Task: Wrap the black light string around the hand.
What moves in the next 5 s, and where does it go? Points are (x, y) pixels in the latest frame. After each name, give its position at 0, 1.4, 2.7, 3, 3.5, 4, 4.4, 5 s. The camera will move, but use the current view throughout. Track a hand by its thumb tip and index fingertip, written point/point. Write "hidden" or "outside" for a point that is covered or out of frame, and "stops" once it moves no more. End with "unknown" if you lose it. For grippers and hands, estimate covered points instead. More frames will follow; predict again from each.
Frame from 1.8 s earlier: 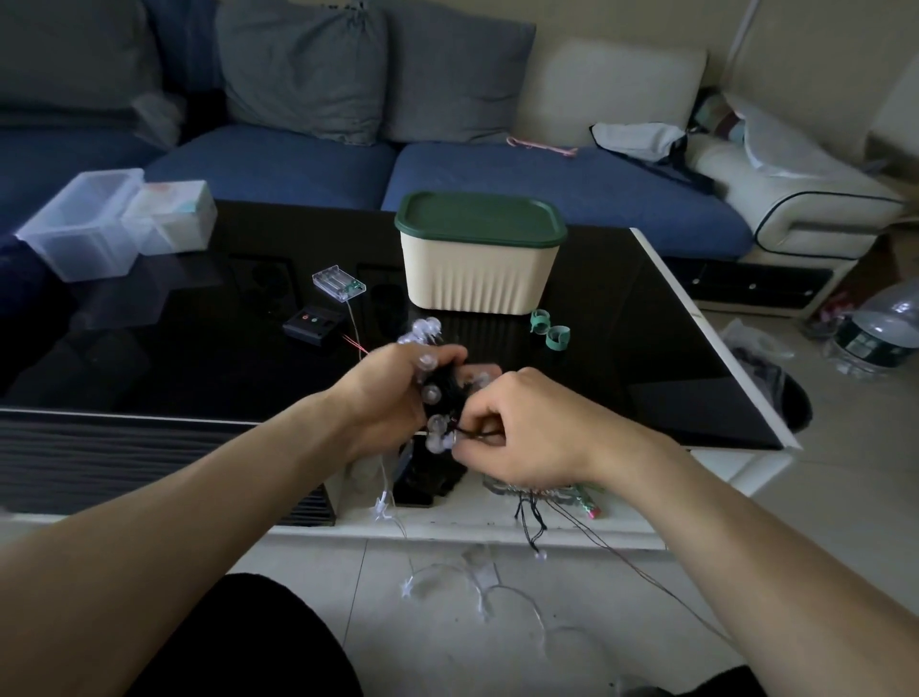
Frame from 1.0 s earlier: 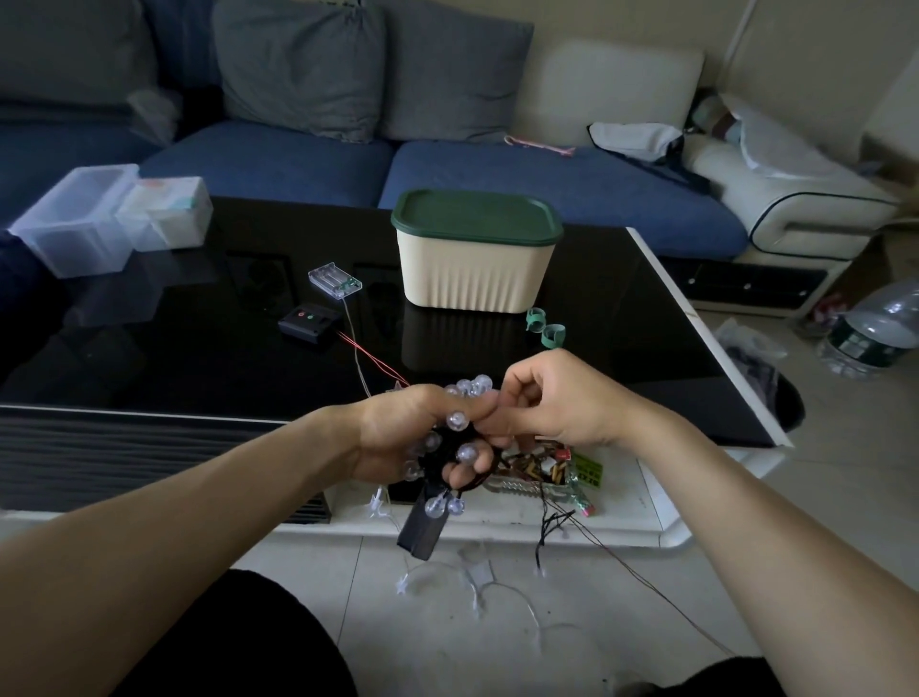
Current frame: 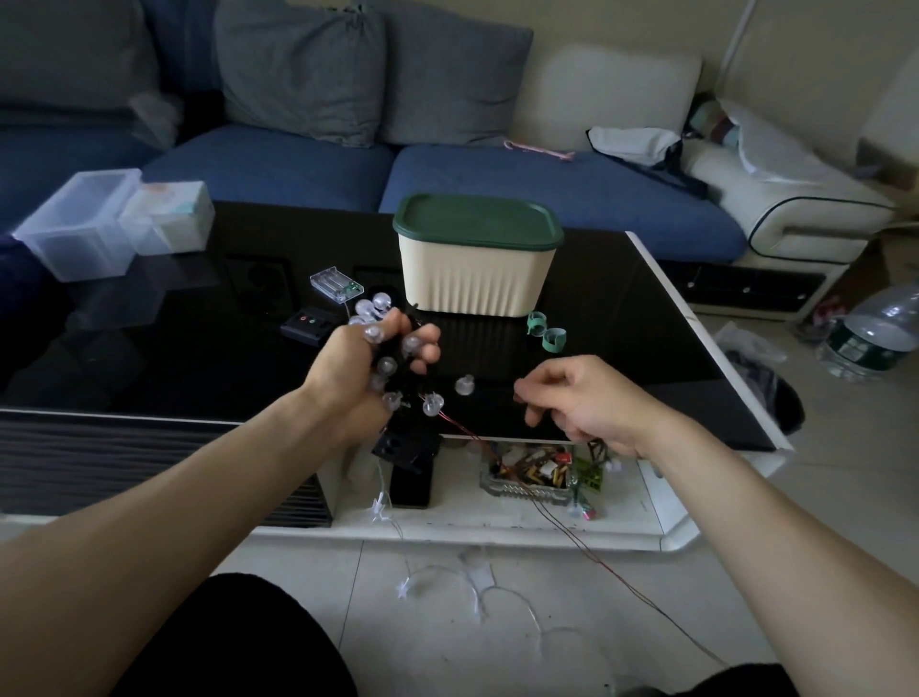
black light string with globe bulbs: (395, 366) (460, 411) (444, 398) (451, 392) (449, 391) (451, 387) (443, 384) (466, 402)
left hand: (403, 318)/(403, 332) (504, 450)/(488, 449) (504, 382)/(482, 406) (481, 394)/(496, 398) (460, 410)/(478, 412) (456, 401)/(489, 392) (464, 391)/(493, 379) (504, 438)/(499, 431)
right hand: (515, 387)/(514, 395) (474, 398)/(481, 400) (493, 399)/(496, 405) (487, 380)/(489, 382) (486, 394)/(477, 421) (479, 386)/(482, 408) (483, 386)/(507, 407) (506, 383)/(500, 388)

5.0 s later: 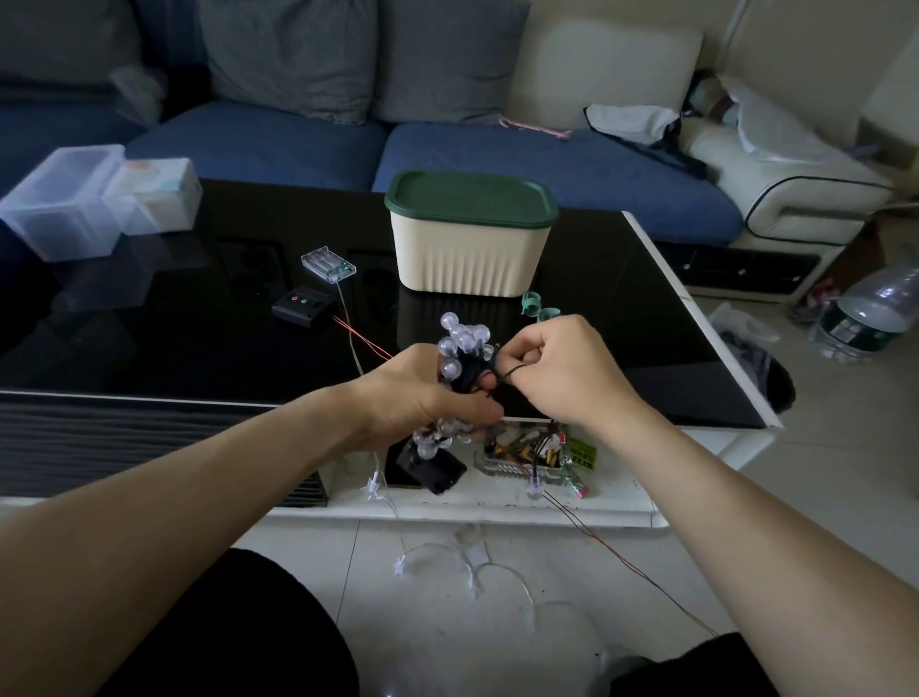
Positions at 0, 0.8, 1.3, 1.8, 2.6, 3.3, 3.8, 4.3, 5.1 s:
black light string with globe bulbs: (459, 379) (450, 384) (444, 385) (436, 383) (455, 439) (410, 351) (444, 391) (444, 410) (445, 419)
left hand: (497, 415)/(492, 408) (485, 380)/(477, 396) (483, 367)/(484, 388) (468, 358)/(474, 377) (505, 434)/(487, 457) (428, 300)/(454, 323) (489, 364)/(483, 397) (497, 365)/(469, 430) (499, 387)/(459, 414)
right hand: (500, 361)/(494, 365) (477, 394)/(484, 379) (490, 359)/(489, 361) (470, 387)/(480, 377) (504, 364)/(520, 378) (512, 362)/(508, 395) (451, 420)/(476, 450) (461, 414)/(480, 408) (477, 359)/(506, 379)

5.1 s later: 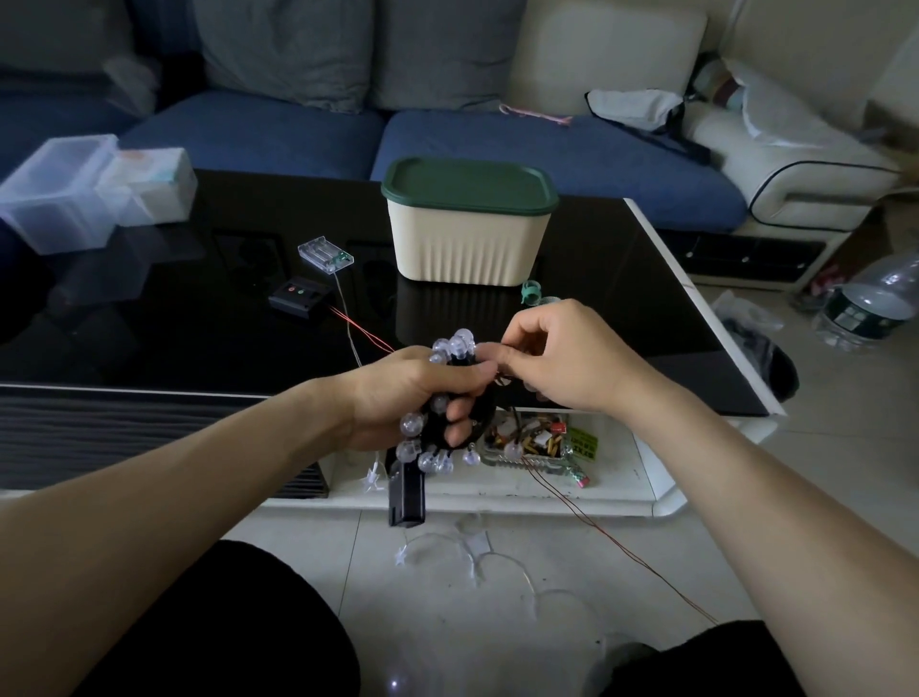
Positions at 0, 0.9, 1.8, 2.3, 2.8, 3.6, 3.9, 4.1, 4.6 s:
black light string with globe bulbs: (442, 408) (404, 362) (431, 415) (428, 387) (439, 438) (457, 418) (464, 398) (472, 392) (508, 389)
left hand: (497, 376)/(456, 404) (438, 316)/(437, 333) (473, 387)/(483, 427) (464, 345)/(450, 375) (461, 423)/(464, 459) (499, 331)/(512, 416) (477, 324)/(503, 370) (490, 318)/(499, 361) (478, 347)/(489, 367)
right hand: (475, 348)/(504, 367) (480, 392)/(501, 417) (441, 411)/(490, 384) (497, 397)/(498, 377) (461, 448)/(435, 387) (479, 417)/(474, 392) (476, 378)/(482, 371) (480, 368)/(476, 357) (513, 365)/(530, 358)

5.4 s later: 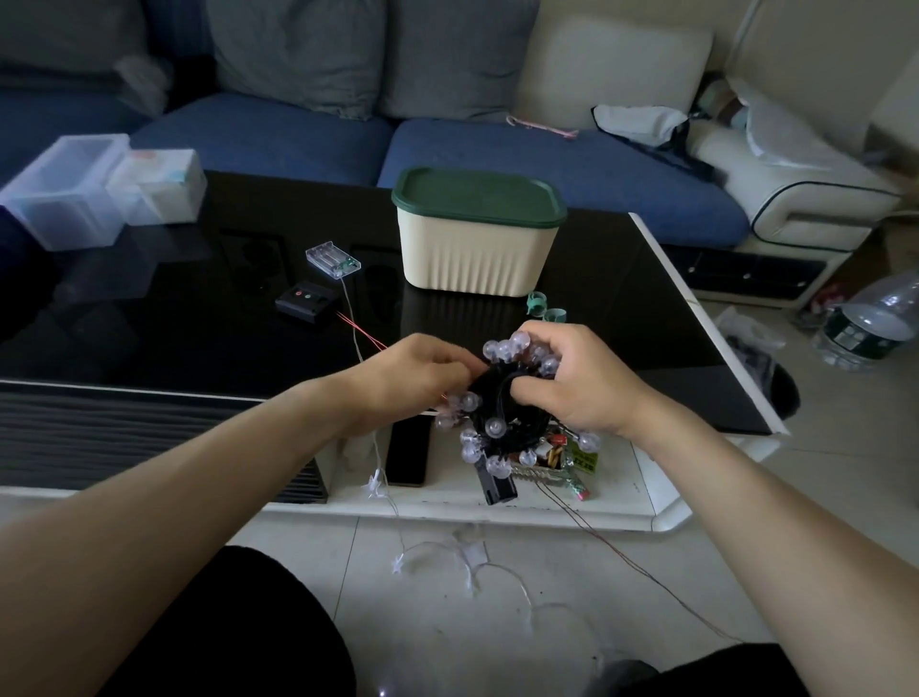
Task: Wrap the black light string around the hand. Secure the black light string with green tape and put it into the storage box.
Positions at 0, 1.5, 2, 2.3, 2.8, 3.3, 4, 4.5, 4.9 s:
black light string with globe bulbs: (505, 404) (496, 417) (474, 415) (474, 409) (474, 403) (473, 387) (479, 391) (491, 379) (540, 404)
curled green tape strip: (554, 316) (554, 316) (554, 316) (554, 316) (553, 320) (550, 332) (478, 391) (498, 368) (544, 354)
left hand: (466, 381)/(490, 391) (492, 422)/(496, 426) (477, 372)/(491, 431) (483, 387)/(497, 432) (481, 381)/(476, 410) (470, 368)/(475, 396) (493, 351)/(499, 378) (500, 351)/(516, 389) (539, 377)/(569, 389)
right hand: (509, 384)/(518, 376) (505, 398)/(468, 372) (491, 412)/(495, 385) (493, 401)/(494, 377) (563, 346)/(547, 314) (566, 341)/(555, 316) (479, 376)/(525, 359) (489, 381)/(498, 387) (529, 371)/(523, 356)

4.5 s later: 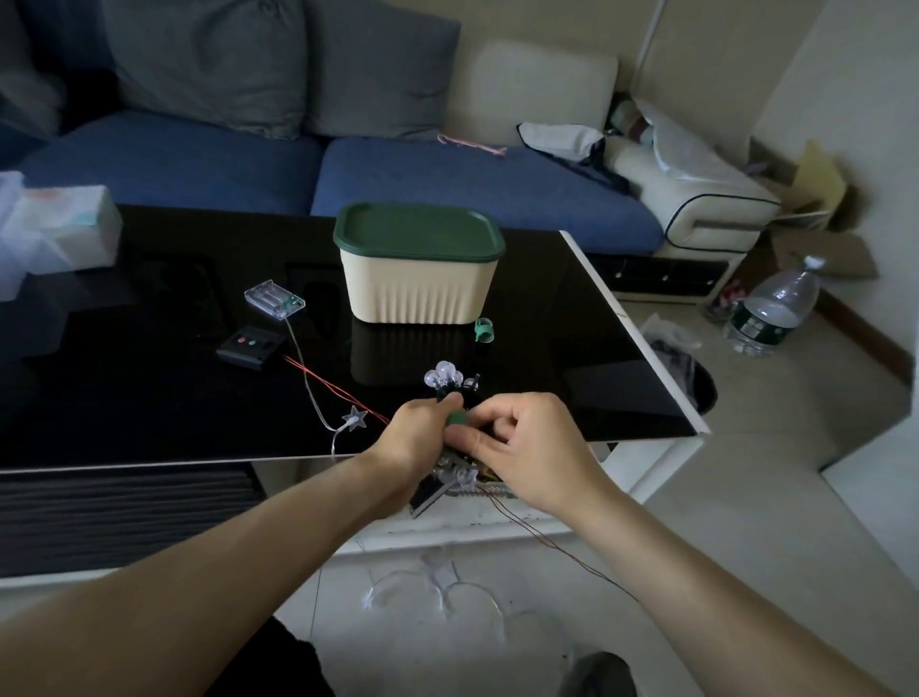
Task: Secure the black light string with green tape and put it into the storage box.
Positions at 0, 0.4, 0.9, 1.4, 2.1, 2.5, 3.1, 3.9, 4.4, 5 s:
black light string with globe bulbs: (451, 424) (499, 445) (494, 439) (474, 445) (477, 435) (482, 443) (475, 464) (482, 443) (486, 445) (492, 451)
curled green tape strip: (458, 418) (499, 403) (526, 424) (512, 422) (496, 440) hidden hidden hidden (528, 457) (516, 442)
left hand: (457, 394)/(475, 428) (495, 416)/(523, 425) (509, 409)/(513, 448) (480, 419)/(487, 453) (478, 406)/(474, 440) (485, 416)/(476, 446) (468, 447)/(464, 482) (448, 435)/(462, 457) (472, 438)/(475, 426) (484, 444)/(472, 445)
right hand: (450, 429)/(458, 432) (487, 418)/(480, 402) (521, 430)/(524, 438) (490, 417)/(492, 428) (490, 441)/(478, 441) (489, 452)/(477, 444) (477, 465)/(473, 470) (492, 443)/(488, 443) (487, 445)/(483, 447) (475, 432)/(480, 450)

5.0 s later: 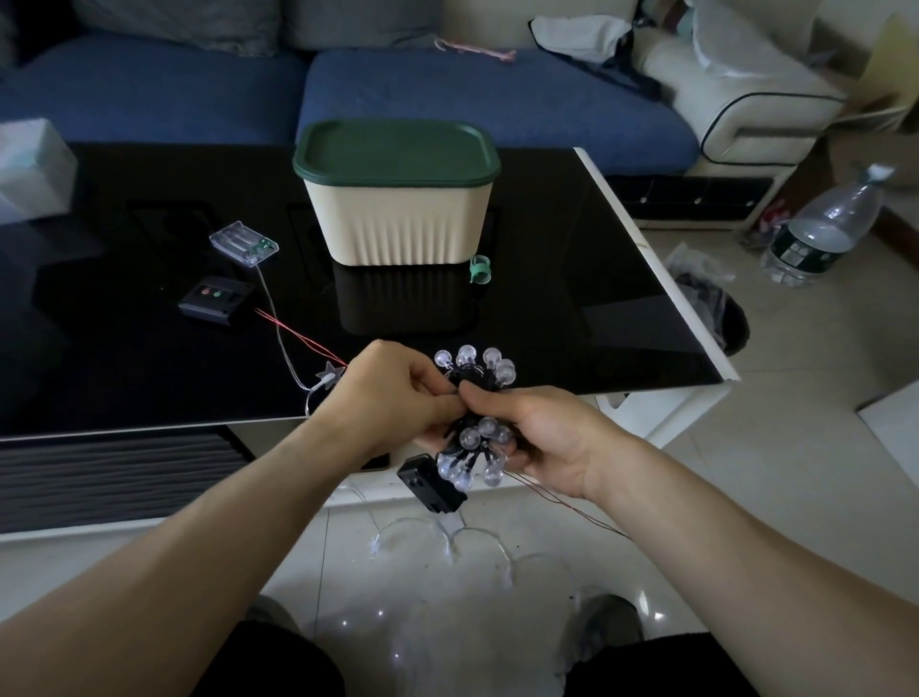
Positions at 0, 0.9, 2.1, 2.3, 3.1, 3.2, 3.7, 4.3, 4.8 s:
black light string with globe bulbs: (475, 414) (473, 396) (461, 373) (459, 377) (453, 392) (455, 391) (446, 369) (452, 389) (444, 379)
curled green tape strip: (500, 406) (478, 381) (452, 366) (452, 367) (499, 378) (494, 375) (481, 370) stops
left hand: (466, 406)/(452, 407) (477, 384)/(471, 388) (467, 374)/(452, 370) (468, 373)/(465, 380) (450, 392)/(457, 420) (447, 389)/(460, 419) (443, 370)/(460, 379) (446, 378)/(473, 393) (434, 365)/(449, 386)
right hand: (454, 393)/(461, 413) (468, 350)/(476, 391) (450, 362)/(476, 380) (453, 366)/(485, 384) (455, 395)/(471, 395) (449, 390)/(467, 389) (453, 378)/(450, 361) (455, 380)/(460, 378) (466, 378)/(461, 398)

